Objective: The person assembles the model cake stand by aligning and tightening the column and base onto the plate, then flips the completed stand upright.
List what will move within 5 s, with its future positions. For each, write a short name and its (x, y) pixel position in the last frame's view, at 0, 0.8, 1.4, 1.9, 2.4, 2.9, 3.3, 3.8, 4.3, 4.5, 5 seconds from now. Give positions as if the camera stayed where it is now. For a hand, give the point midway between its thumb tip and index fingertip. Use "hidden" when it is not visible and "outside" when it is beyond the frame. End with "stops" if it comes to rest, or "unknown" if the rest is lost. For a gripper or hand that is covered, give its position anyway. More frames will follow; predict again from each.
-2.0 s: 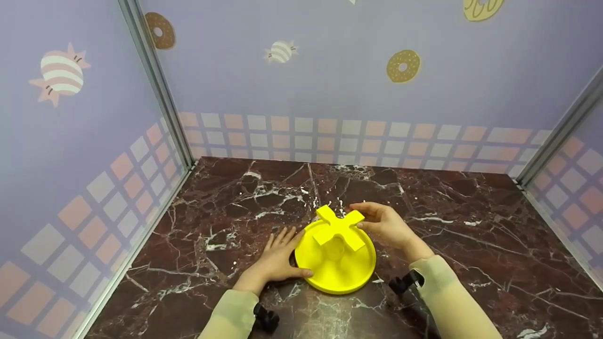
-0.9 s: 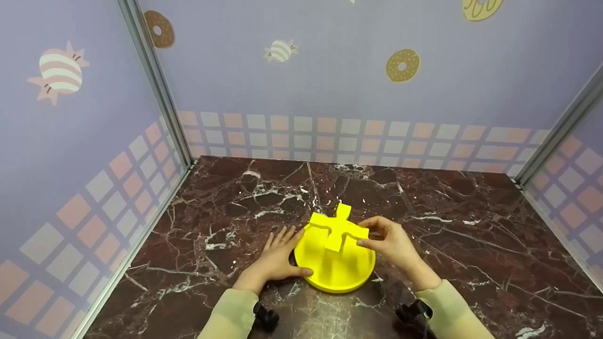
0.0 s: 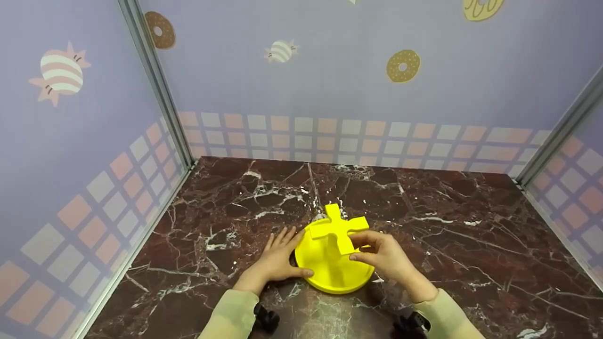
right hand: (344, 243) (361, 215) (350, 225) (349, 235) (346, 240) (343, 243) (361, 223) (353, 219) (352, 227) (351, 232) (349, 239)

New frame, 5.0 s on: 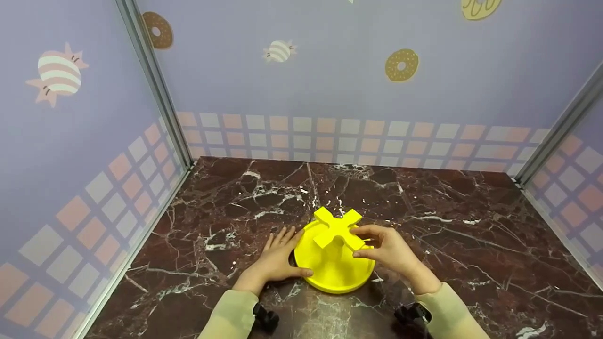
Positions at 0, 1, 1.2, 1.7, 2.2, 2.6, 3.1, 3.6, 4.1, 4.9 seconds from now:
right hand: (348, 239) (354, 234) (360, 221) (351, 224) (351, 231) (349, 237) (345, 241) (347, 240) (358, 218) (349, 228)

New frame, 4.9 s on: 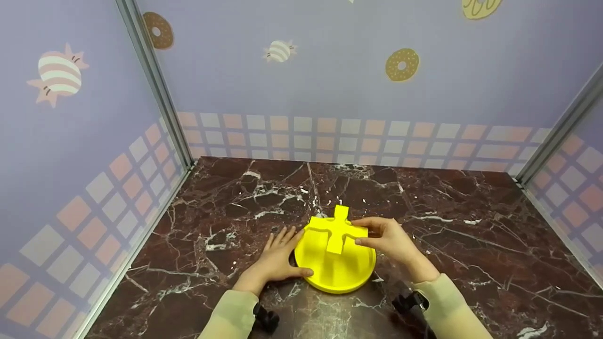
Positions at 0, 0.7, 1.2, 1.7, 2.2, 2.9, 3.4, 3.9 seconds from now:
right hand: (350, 228) (351, 234) (350, 236) (350, 237) (350, 237) (350, 237) (350, 237) (363, 241)

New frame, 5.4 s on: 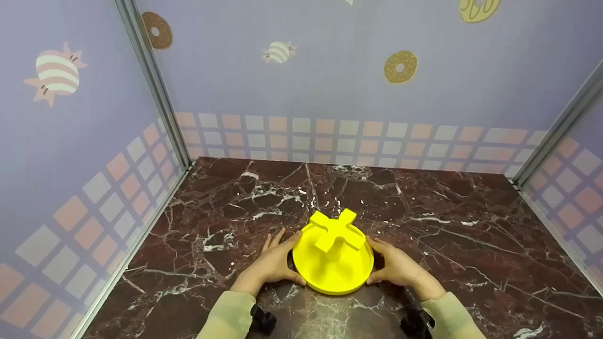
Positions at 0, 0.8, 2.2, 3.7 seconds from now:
yellow cross-shaped stand base: (336, 229) (339, 206) (336, 184) hidden
round yellow cake stand plate: (334, 259) (336, 247) (337, 223) (342, 227)
left hand: (301, 252) (302, 237) (298, 218) (301, 216)
right hand: (362, 255) (366, 243) (370, 225) (379, 219)

